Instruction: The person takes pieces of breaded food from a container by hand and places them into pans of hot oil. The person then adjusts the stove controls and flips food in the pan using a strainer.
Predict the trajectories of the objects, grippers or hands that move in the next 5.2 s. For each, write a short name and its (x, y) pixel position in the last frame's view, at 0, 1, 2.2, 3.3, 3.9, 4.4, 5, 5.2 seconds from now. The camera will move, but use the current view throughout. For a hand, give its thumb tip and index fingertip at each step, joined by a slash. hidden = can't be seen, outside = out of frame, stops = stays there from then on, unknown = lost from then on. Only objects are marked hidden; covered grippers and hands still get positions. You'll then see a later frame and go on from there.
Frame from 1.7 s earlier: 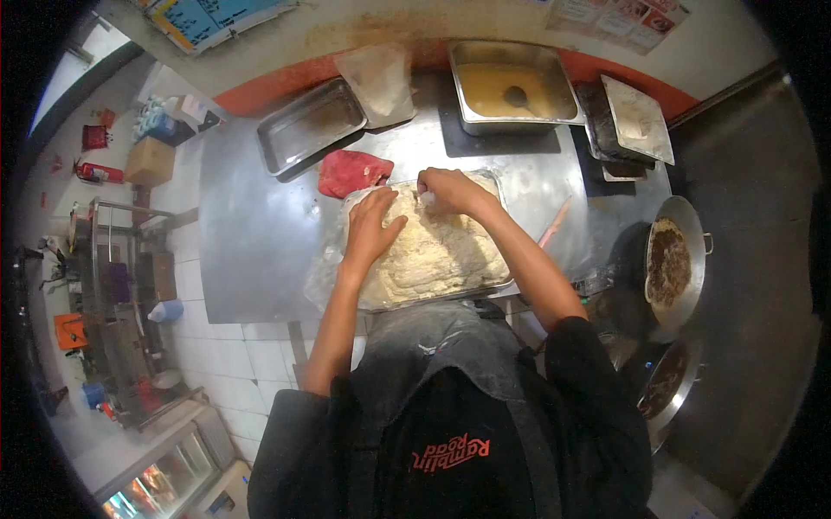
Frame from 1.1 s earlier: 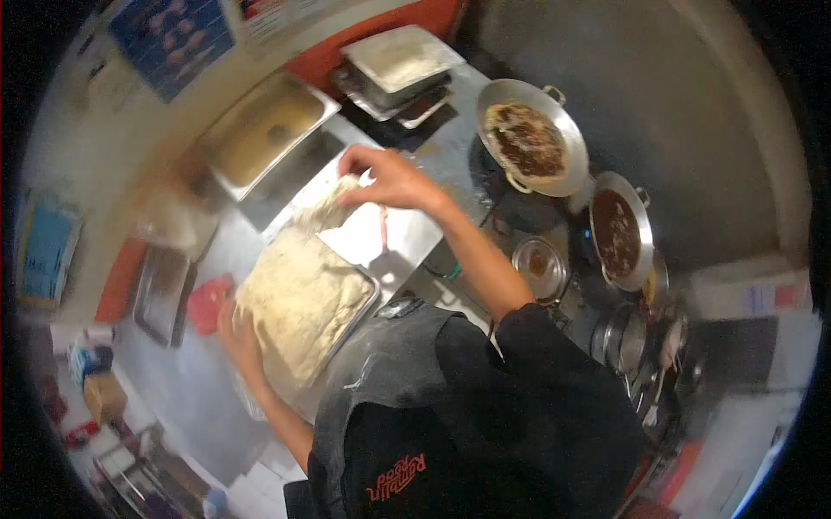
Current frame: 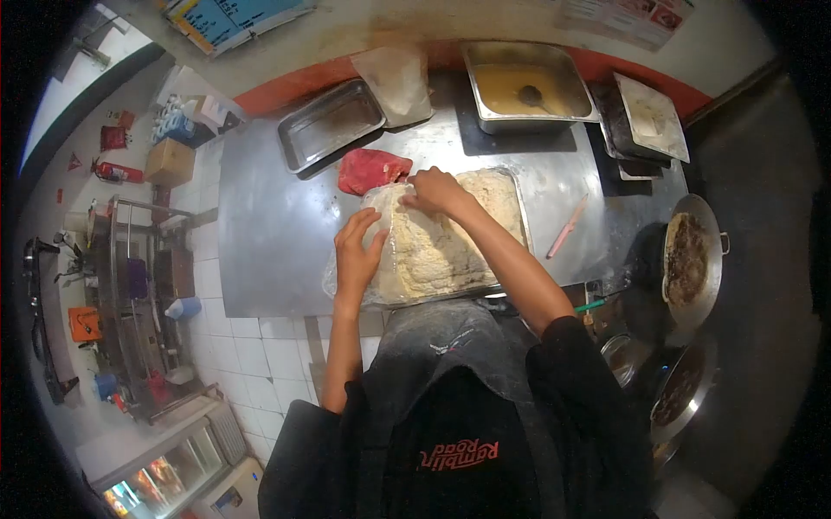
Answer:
breaded cutlet: (413, 221) (428, 225) (678, 270) (679, 295) hidden hidden hidden hidden
breaded cutlet: hidden hidden hidden (490, 204) (490, 204) (498, 214) (515, 213) (545, 210)
left hand: (383, 232)/(377, 217) (395, 241)/(393, 226) (460, 289)/(446, 252) (484, 276)/(462, 232) (400, 272)/(377, 240) (391, 270)/(375, 242) (472, 251)/(466, 222) (494, 246)/(491, 218)
right hand: (405, 201)/(414, 185) (431, 226)/(422, 190) (677, 265)/(686, 254) (688, 304)/(694, 290) (472, 190)/(475, 180) (485, 188)/(490, 185) (530, 204)/(517, 184) (567, 210)/(563, 190)

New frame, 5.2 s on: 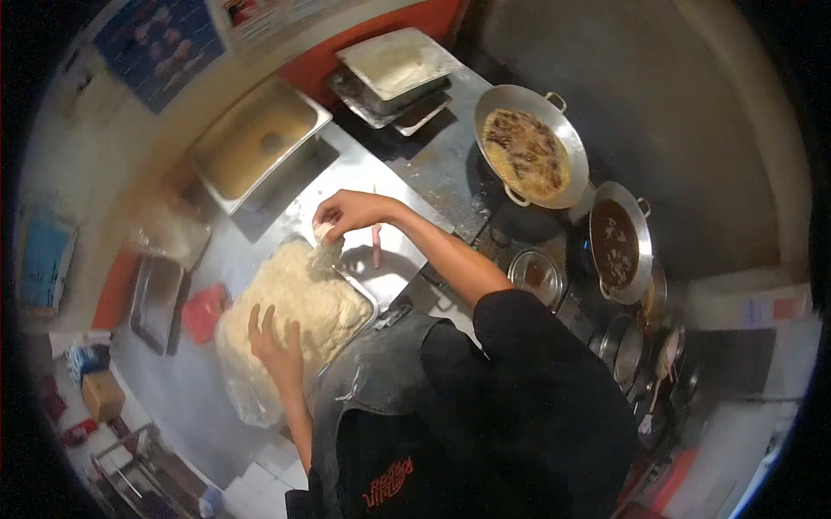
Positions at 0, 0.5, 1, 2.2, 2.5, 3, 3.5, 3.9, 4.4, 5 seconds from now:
breaded cutlet: (323, 250) (547, 191) hidden hidden hidden hidden hidden hidden hidden hidden
breaded cutlet: hidden hidden (295, 273) (526, 164) (519, 171) hidden hidden hidden hidden hidden
breaded cutlet: hidden hidden hidden hidden (269, 300) (259, 321) (265, 326) (285, 268) (531, 181) hidden
left hand: (295, 326)/(273, 308) (286, 347)/(264, 335) (273, 378)/(250, 368) (278, 364)/(256, 353) (275, 366)/(253, 357) (260, 389)/(237, 380) (257, 398)/(236, 388) (270, 367)/(251, 354) (284, 355)/(262, 345) (263, 392)/(241, 385)
right hand: (328, 243)/(319, 225) (549, 185)/(547, 168) (276, 267)/(276, 252) (526, 165)/(538, 155) (513, 164)/(515, 155) (251, 320)/(241, 300) (261, 331)/(252, 312) (298, 257)/(293, 236) (530, 167)/(535, 160) (320, 315)/(295, 298)

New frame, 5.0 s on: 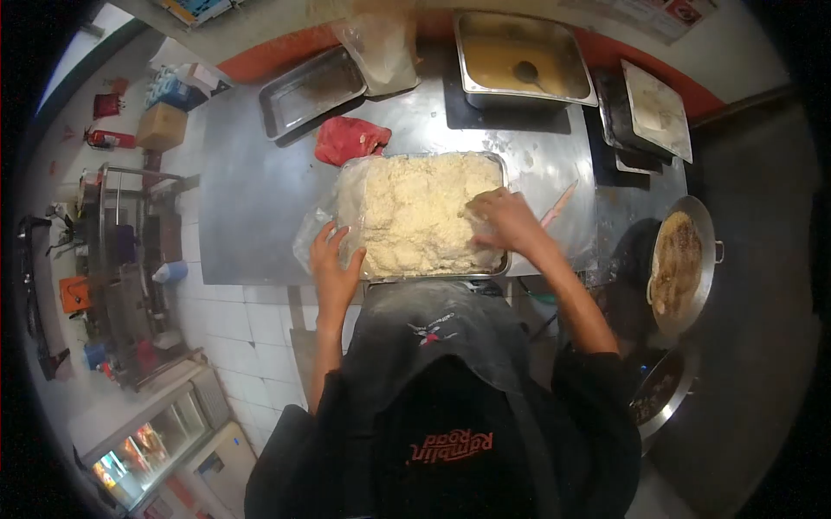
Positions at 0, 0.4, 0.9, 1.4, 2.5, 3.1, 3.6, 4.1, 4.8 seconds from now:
breaded cutlet: (475, 234) (471, 242) (529, 227) (675, 250) hidden hidden hidden hidden hidden
breaded cutlet: hidden hidden hidden hidden (376, 205) (395, 190) (480, 203) (451, 201) (446, 204)
left hand: (363, 252)/(349, 230) (343, 252)/(333, 230) (378, 247)/(373, 223) (413, 243)/(403, 220) (348, 234)/(344, 227) (338, 227)/(330, 215) (447, 229)/(436, 188) (436, 222)/(430, 183) (432, 224)/(427, 199)
right hand: (479, 239)/(472, 208) (469, 259)/(463, 231) (542, 233)/(538, 213) (673, 254)/(683, 252) (365, 195)/(375, 170) (414, 194)/(426, 186) (505, 204)/(505, 202) (470, 207)/(474, 195) (439, 197)/(451, 190)

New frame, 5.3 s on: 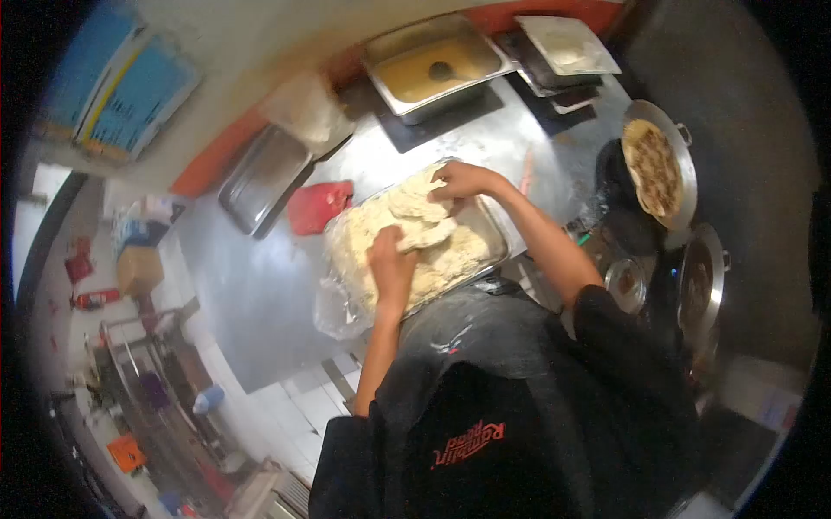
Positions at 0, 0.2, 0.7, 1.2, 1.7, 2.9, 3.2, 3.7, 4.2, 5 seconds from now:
breaded cutlet: (418, 200) (512, 160) (680, 179) hidden hidden hidden hidden hidden hidden hidden
breaded cutlet: (423, 234) (415, 245) (396, 236) (407, 230) (443, 236) hidden hidden hidden hidden hidden
black stove valve knob: hidden hidden hidden hidden hidden (569, 233) (561, 220) (565, 221) (566, 222) (559, 219)
left hand: (411, 253)/(401, 234) (414, 257)/(396, 244) (392, 255)/(371, 238) (393, 254)/(375, 238) (421, 261)/(416, 229) (568, 242)/(564, 241) (562, 216)/(557, 222) (566, 214)/(562, 221) (565, 214)/(564, 220) (559, 212)/(557, 219)
right hand: (432, 199)/(436, 188) (531, 165)/(525, 165) (684, 183)/(686, 186) (594, 146)/(590, 137) (472, 249)/(472, 225) (595, 407)/(601, 404) (488, 446)/(492, 446) (514, 420)/(515, 418) (500, 426)/(502, 424) (503, 422)/(502, 420)

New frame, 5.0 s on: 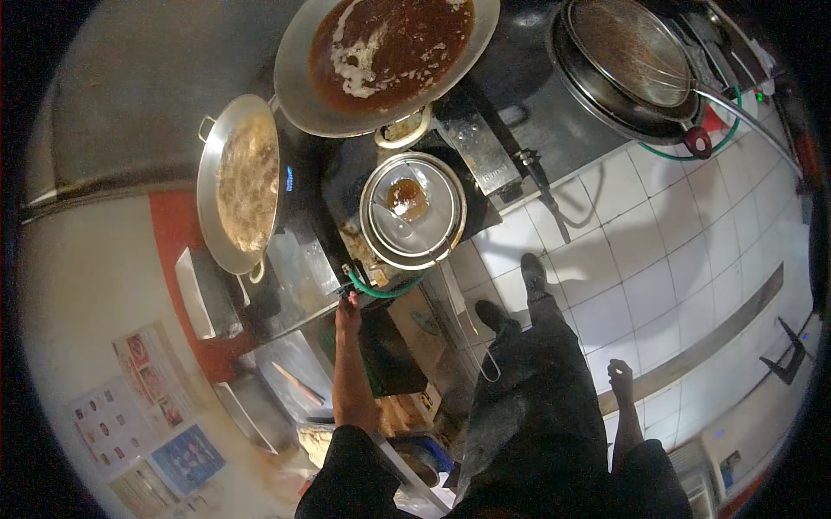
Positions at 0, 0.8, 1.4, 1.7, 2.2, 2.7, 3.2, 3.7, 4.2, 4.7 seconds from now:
breaded cutlet: hidden hidden (348, 506) (342, 481) (326, 451) (322, 468) (309, 495) (289, 489) (280, 449) (292, 383)
black stove valve knob: (527, 158) (527, 158) (527, 158) (527, 158) (527, 158) (539, 172) (537, 175) (529, 179) (521, 189) (514, 189)
left hand: (340, 294)/(349, 290) (410, 420)/(416, 418) (347, 502)/(342, 502) (331, 458)/(317, 459) (335, 454)/(318, 451) (322, 474)/(312, 471) (305, 508)/(297, 507) (288, 502)/(276, 498) (279, 465)/(264, 457) (272, 413)/(264, 387)
right hand: (608, 368)/(608, 364) (581, 374)/(579, 367) (382, 446)/(380, 442) (589, 344)/(592, 342) (539, 251)/(541, 254) (513, 187)/(512, 184) (513, 195)/(512, 186) (513, 195)/(515, 189) (506, 192)/(512, 192) (331, 372)/(332, 339)

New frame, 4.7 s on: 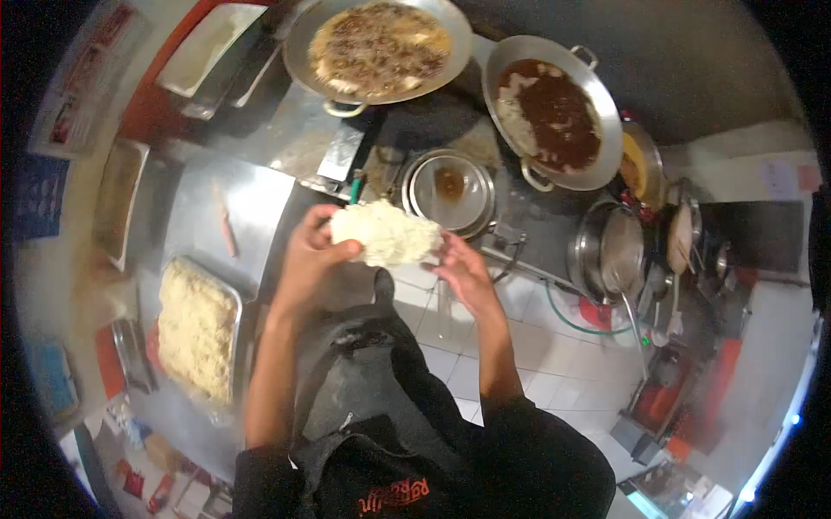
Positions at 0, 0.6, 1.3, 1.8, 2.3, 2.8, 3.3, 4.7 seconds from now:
breaded cutlet: (386, 234) (562, 161) hidden hidden hidden hidden hidden hidden
breaded cutlet: hidden hidden hidden (168, 300) (172, 291) (176, 292) (151, 271) hidden
left hand: (359, 244)/(345, 211) (335, 316)/(323, 284) (191, 375)/(172, 368) (173, 389)/(166, 380) (159, 391)/(152, 383) (175, 390)/(173, 386) (137, 343)/(131, 334) (178, 416)/(171, 412)
right hand: (444, 256)/(434, 232) (576, 167)/(572, 152) (164, 327)/(159, 309) (166, 302)/(163, 296) (165, 298)/(159, 274) (170, 299)/(162, 281) (156, 284)/(148, 236) (165, 315)/(154, 301)

